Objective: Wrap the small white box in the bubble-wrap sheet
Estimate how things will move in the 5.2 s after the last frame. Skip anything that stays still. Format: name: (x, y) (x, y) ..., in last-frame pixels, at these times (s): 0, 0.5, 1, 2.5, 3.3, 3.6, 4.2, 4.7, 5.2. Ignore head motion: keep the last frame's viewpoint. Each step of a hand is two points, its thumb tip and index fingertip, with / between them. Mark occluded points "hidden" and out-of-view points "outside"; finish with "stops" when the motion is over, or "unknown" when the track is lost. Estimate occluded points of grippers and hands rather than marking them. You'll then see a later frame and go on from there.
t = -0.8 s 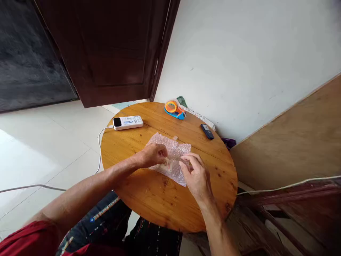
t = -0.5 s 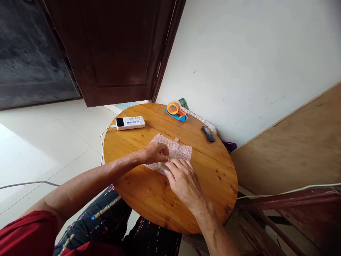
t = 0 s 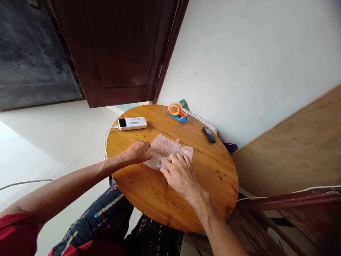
pink bubble-wrap sheet: (168, 153) (168, 152) (178, 151) (175, 155) (173, 154) (175, 158) (173, 161) stops
left hand: (150, 155)/(150, 149) (150, 158)/(147, 155) (165, 162)/(165, 160) (171, 167)/(171, 168) (169, 169)/(173, 157) (167, 168)/(174, 153) (168, 172)/(176, 151) (168, 171)/(175, 155) (168, 172)/(179, 156)
right hand: (163, 168)/(163, 164) (162, 167)/(162, 165) (159, 166)/(167, 142) (175, 161)/(179, 152) (178, 167)/(177, 148) (188, 164)/(187, 159) (181, 152)/(176, 156) (179, 151)/(174, 154) (176, 152)/(171, 153)

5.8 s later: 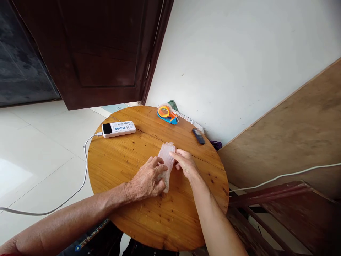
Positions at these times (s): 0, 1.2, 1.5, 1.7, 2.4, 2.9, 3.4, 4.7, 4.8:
pink bubble-wrap sheet: (167, 162) (163, 179) (160, 186) (160, 186) (164, 170) (163, 169) (160, 169) (163, 168) (163, 167)
left hand: (160, 181)/(168, 170) (159, 178)/(164, 163) (151, 189)/(166, 175) (155, 180)/(165, 173) (165, 174)/(164, 163) (163, 169)/(162, 151) (163, 164)/(162, 151) (165, 170)/(162, 164) (165, 170)/(162, 164)
right hand: (168, 152)/(170, 154) (167, 182)/(164, 181) (166, 191)/(162, 188) (163, 191)/(161, 184) (164, 161)/(163, 158) (169, 156)/(167, 158) (168, 163)/(162, 161) (167, 170)/(161, 170) (166, 171)/(163, 172)

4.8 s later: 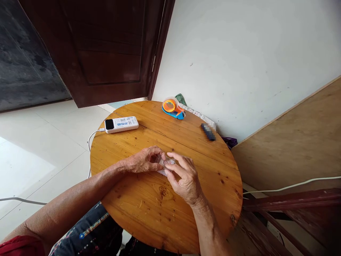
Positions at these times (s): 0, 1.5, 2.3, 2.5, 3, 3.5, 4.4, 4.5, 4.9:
small white box: hidden (166, 164) (166, 164) (165, 165) (164, 165) (166, 167) (167, 173) stops
left hand: (167, 168)/(165, 161) (164, 170)/(167, 155) (153, 153)/(159, 147) (155, 157)/(162, 146) (156, 163)/(165, 149) (162, 165)/(167, 151) (164, 168)/(169, 157) (164, 167)/(170, 157) (161, 159)/(169, 150)
right hand: (169, 169)/(165, 170) (170, 171)/(170, 150) (183, 162)/(181, 159) (176, 167)/(172, 161) (171, 166)/(168, 165) (180, 160)/(177, 163) (183, 137)/(182, 140) (184, 138)/(183, 140) (169, 152)/(173, 157)

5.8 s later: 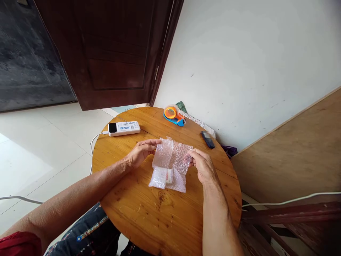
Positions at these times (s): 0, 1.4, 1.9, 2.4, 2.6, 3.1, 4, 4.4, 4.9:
pink bubble-wrap sheet: (170, 165) (166, 163) (170, 166) (160, 180) (164, 172) (162, 172) (157, 173) stops
left hand: (156, 148)/(162, 143) (148, 139)/(147, 135) (151, 172)/(168, 161) (136, 248)/(151, 242) (152, 195)/(160, 195) (150, 194)/(161, 167) (157, 214)/(162, 184) (155, 219)/(159, 207) (157, 204)/(162, 189)

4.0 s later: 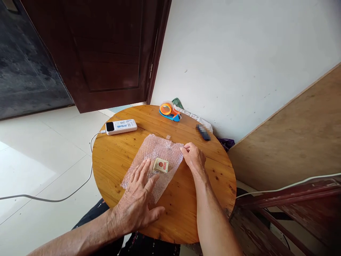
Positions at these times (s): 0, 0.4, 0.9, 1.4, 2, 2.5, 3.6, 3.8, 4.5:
pink bubble-wrap sheet: (155, 165) (154, 166) (155, 167) (155, 174) (152, 171) stops
small white box: (160, 166) (160, 166) (160, 166) (160, 166) (178, 161) (210, 167) (203, 169) (204, 170) (161, 163)
left hand: (157, 204)/(160, 176) (155, 208)/(158, 197) (156, 194)/(161, 181) (169, 202)/(178, 200) (179, 207)/(178, 192) (183, 210)/(180, 189) (164, 206)/(168, 181) (164, 218)/(167, 194) (138, 194)/(145, 187)
right hand: (182, 148)/(182, 149) (181, 148)/(182, 148) (181, 148)/(182, 147) (181, 147)/(182, 144) (179, 164)/(179, 152) (185, 163)/(179, 156) (193, 164)/(199, 154) (203, 171)/(208, 163) (164, 170)/(164, 155)

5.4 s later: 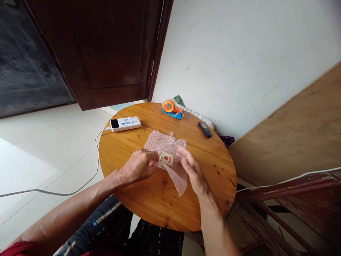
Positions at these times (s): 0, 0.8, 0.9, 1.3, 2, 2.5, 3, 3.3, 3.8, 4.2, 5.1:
pink bubble-wrap sheet: (167, 160) (170, 153) (170, 152) (172, 157) (166, 149) (166, 147) (176, 157) (178, 159) (174, 158) (171, 156) (164, 153)
left hand: (154, 162)/(156, 164) (161, 154)/(168, 149) (161, 154)/(167, 151) (161, 156)/(167, 157) (147, 148)/(144, 142) (154, 156)/(155, 154) (162, 164)/(166, 164) (162, 165)/(167, 163) (165, 170)/(166, 162) (167, 171)/(167, 162) (168, 172)/(171, 151)
right hand: (180, 161)/(177, 148) (171, 154)/(172, 158) (171, 155)/(172, 159) (176, 155)/(175, 159) (164, 168)/(159, 162) (163, 166)/(161, 159) (180, 167)/(178, 152) (188, 175)/(195, 165) (181, 164)/(189, 152) (176, 159)/(182, 149) (173, 175)/(173, 153)

